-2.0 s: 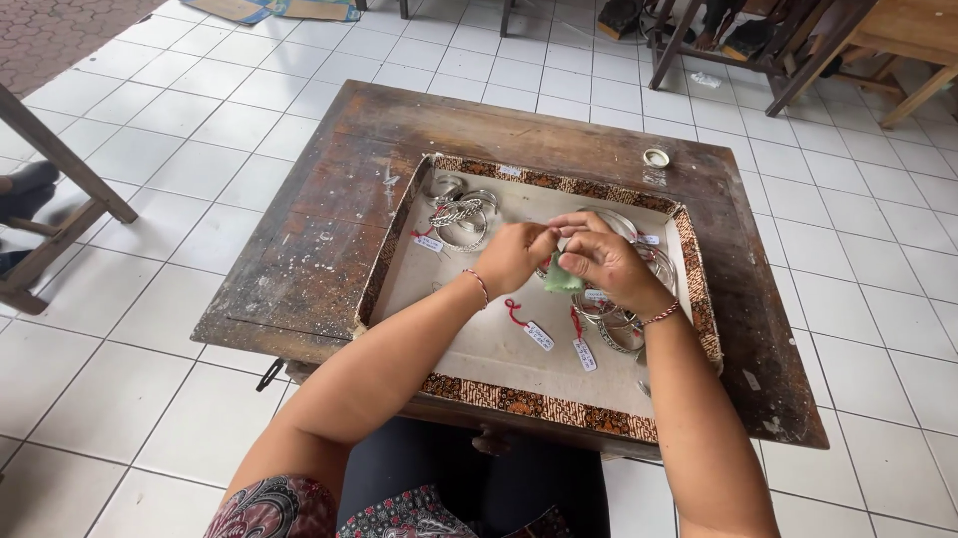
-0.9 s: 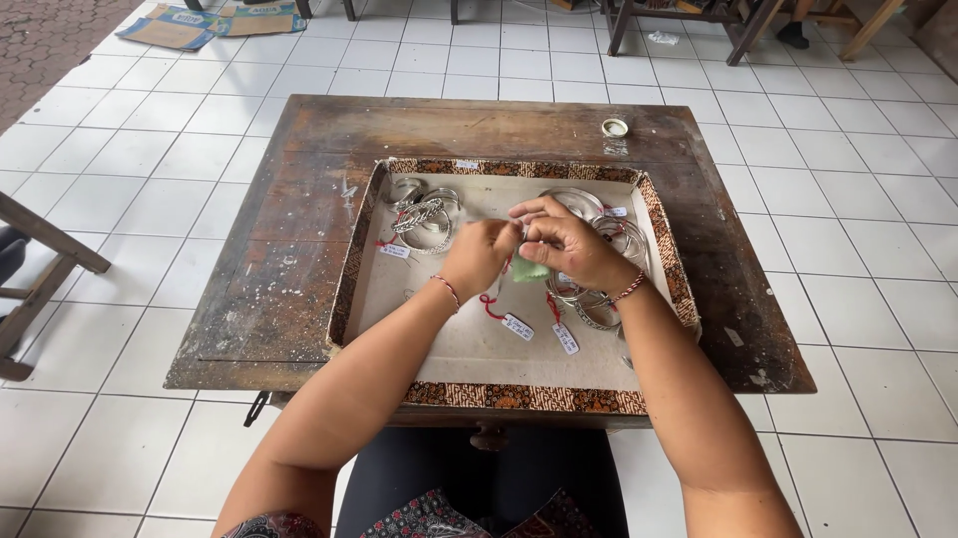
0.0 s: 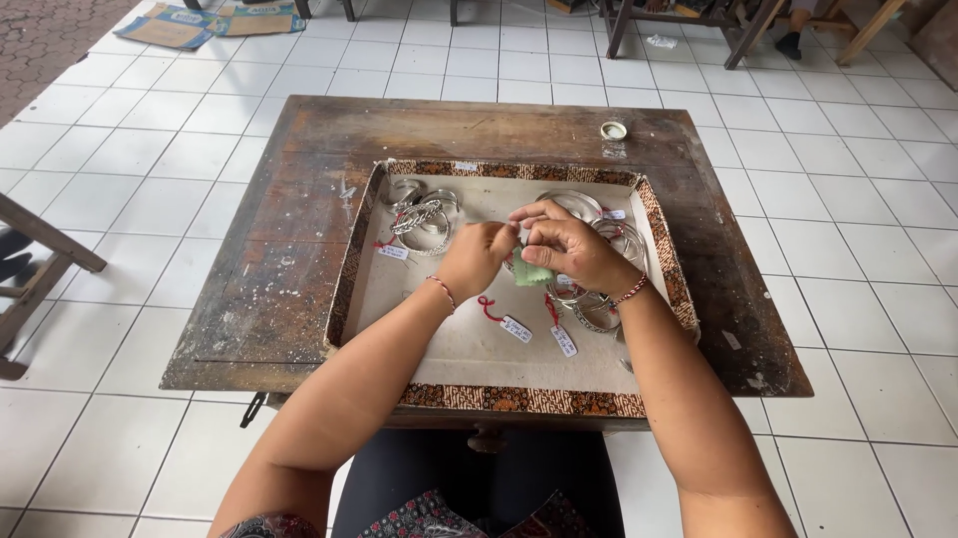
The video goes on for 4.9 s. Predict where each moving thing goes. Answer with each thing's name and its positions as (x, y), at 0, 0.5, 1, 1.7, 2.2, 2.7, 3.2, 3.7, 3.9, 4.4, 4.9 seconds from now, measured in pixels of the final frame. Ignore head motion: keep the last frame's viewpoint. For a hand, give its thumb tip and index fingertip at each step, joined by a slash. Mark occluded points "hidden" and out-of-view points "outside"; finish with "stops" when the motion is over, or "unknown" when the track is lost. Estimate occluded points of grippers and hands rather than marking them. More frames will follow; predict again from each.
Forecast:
left hand: (516, 228)/(513, 252) (516, 228)/(514, 251) (506, 224)/(508, 250) (505, 218)/(517, 243) (510, 219)/(511, 246) (519, 229)/(519, 251) (515, 232)/(519, 251) (510, 229)/(525, 242) (500, 218)/(521, 230) (508, 221)/(516, 245) (511, 221)/(515, 245)

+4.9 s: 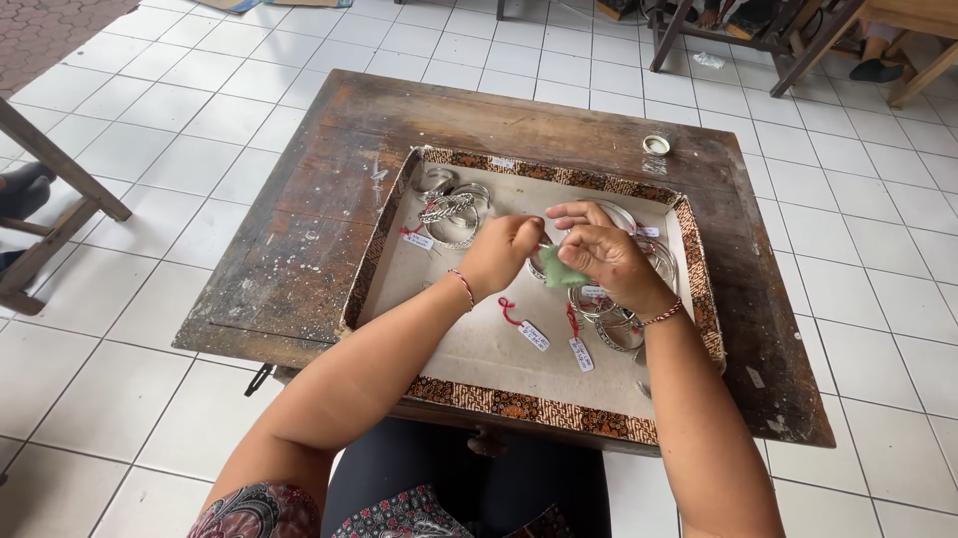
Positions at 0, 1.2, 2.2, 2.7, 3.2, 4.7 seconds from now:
green polishing cloth: (558, 267) (564, 262) (558, 254) (560, 244) (557, 246) (547, 272)
thin silver bangle with tag: (545, 254) (553, 249) (548, 243) (544, 232) (539, 236) hidden
left hand: (542, 224)/(542, 248) (562, 228)/(532, 255) (554, 215)/(551, 240) (535, 193)/(511, 228) (531, 187)/(526, 221) (558, 229)/(543, 254)
right hand: (561, 247)/(570, 265) (562, 233)/(565, 254) (564, 237)/(568, 262) (570, 226)/(570, 253) (564, 233)/(568, 256) (546, 250)/(545, 267)

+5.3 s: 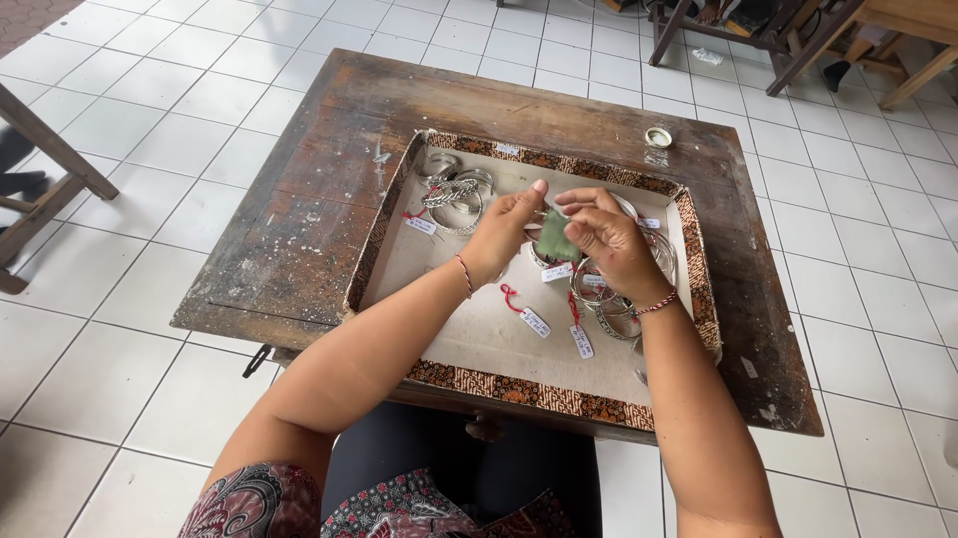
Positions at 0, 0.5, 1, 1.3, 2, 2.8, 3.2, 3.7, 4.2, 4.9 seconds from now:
green polishing cloth: (555, 239) (557, 238) (552, 238) (554, 239) (550, 249) (546, 239) (555, 230) (552, 228) (558, 215) (554, 236)
left hand: (544, 185)/(555, 210) (553, 196)/(551, 218) (543, 184)/(544, 200) (552, 197)/(545, 222) (558, 201)/(544, 227) (554, 195)/(547, 215) (532, 166)/(512, 204) (531, 170)/(510, 203) (546, 182)/(534, 229) (562, 209)/(550, 240)
right hand: (566, 222)/(567, 245) (566, 229)/(571, 253) (561, 229)/(564, 249) (561, 228)/(567, 251) (553, 232)/(554, 252) (555, 229)/(548, 242) (566, 222)/(552, 237) (562, 222)/(551, 233) (562, 214)/(574, 216) (555, 223)/(565, 237)

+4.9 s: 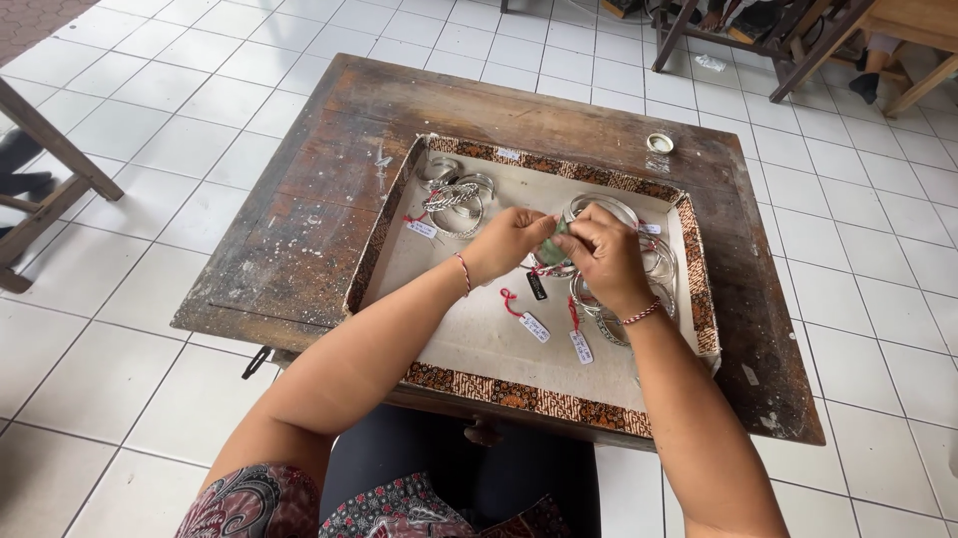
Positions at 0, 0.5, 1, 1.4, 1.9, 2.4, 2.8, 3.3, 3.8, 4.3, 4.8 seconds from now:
green polishing cloth: (554, 245) (576, 219) (603, 201) (576, 232) (576, 227) (557, 245) (576, 213) (555, 241) (569, 223) stops
thin silver bangle with tag: (548, 244) (564, 232) (577, 208) (564, 241) (568, 227) (556, 271) (569, 216) (549, 261) (568, 221) (568, 236) (570, 224)
left hand: (562, 218)/(549, 248) (547, 231)/(553, 242) (560, 225)/(563, 226) (543, 250)/(548, 254) (545, 211)/(545, 230) (544, 247)/(543, 258) (553, 205)/(553, 218) (544, 239)/(533, 247) (545, 207)/(549, 228) (555, 230)/(554, 246) (551, 209)/(550, 234)
right hand: (554, 232)/(564, 246) (583, 210)/(583, 228) (608, 196)/(602, 217) (577, 229)/(594, 235) (581, 222)/(592, 255) (567, 244)/(571, 246) (579, 213)/(575, 232) (561, 234)/(569, 240) (570, 224)/(570, 239) (576, 218)/(581, 220) (562, 225)/(571, 242)

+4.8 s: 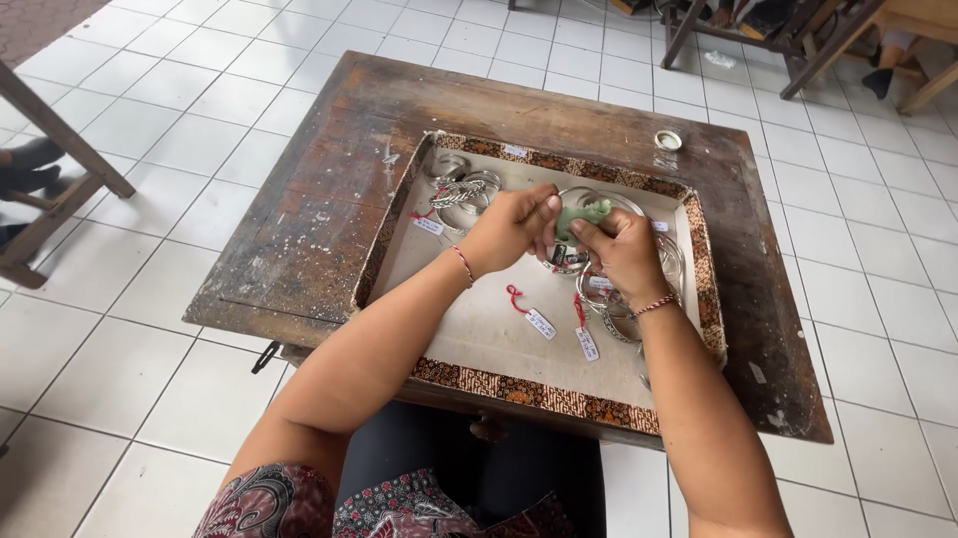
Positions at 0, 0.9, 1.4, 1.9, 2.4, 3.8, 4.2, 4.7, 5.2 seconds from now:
thin silver bangle with tag: (576, 217) (571, 213) (561, 249) (576, 214) (579, 238) (578, 230) (580, 226) stops
left hand: (558, 201)/(557, 226) (550, 195)/(551, 221) (559, 230)/(550, 248) (556, 191)/(565, 206) (574, 238)/(568, 251) (562, 229)/(562, 247) (569, 228)/(573, 237) (565, 217)/(561, 241) (569, 221)/(564, 242)
right hand: (569, 218)/(578, 235) (565, 226)/(575, 240) (569, 226)/(573, 223) (582, 210)/(587, 218) (590, 215)/(589, 214) (580, 217)/(588, 225) stops

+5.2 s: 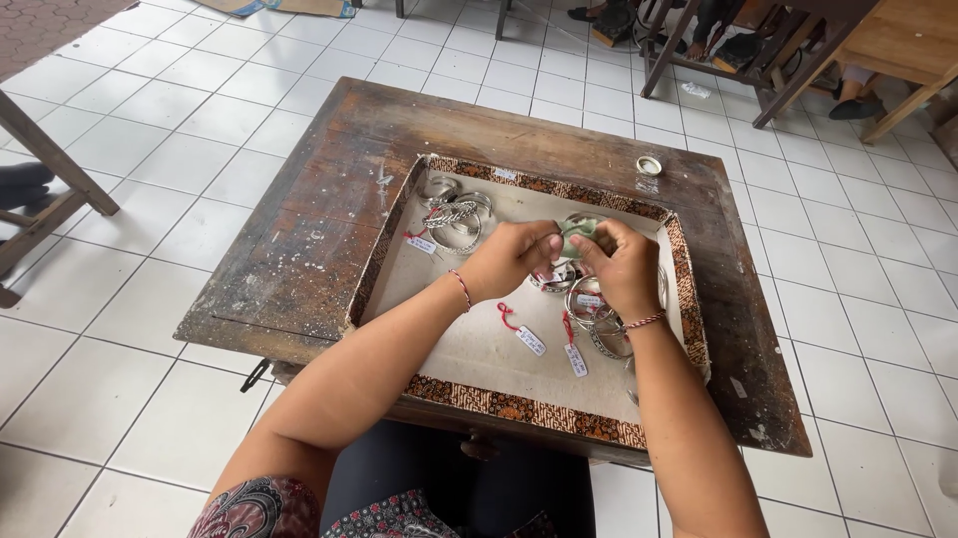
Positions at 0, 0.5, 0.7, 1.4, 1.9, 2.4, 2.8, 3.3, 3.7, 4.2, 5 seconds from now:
green polishing cloth: (578, 235) (571, 239) (560, 258) (574, 240) (600, 221) (573, 251) (579, 231) (580, 238) (562, 252) (588, 227) (559, 250)
thin silver bangle with tag: (572, 241) (565, 248) (551, 277) (572, 243) (582, 230) (566, 269) (568, 254) (575, 245) (557, 268) (569, 239) (553, 260)
left hand: (558, 240)/(554, 260) (552, 235)/(548, 260) (550, 256)/(543, 275) (548, 227)/(548, 253) (563, 245)/(571, 250) (549, 276)/(545, 291) (560, 262)/(547, 269) (560, 246)/(548, 267) (551, 266)/(538, 283) (557, 240)/(563, 246) (551, 258)/(549, 272)
right hand: (572, 235)/(582, 243) (569, 239)/(578, 245) (564, 257)/(560, 251) (565, 235)/(572, 244) (600, 217)/(606, 230) (575, 253)/(581, 243) (583, 241)/(589, 237) (566, 238)/(574, 241) (568, 252)/(567, 246) (585, 226)/(594, 239) (569, 251)/(569, 244)

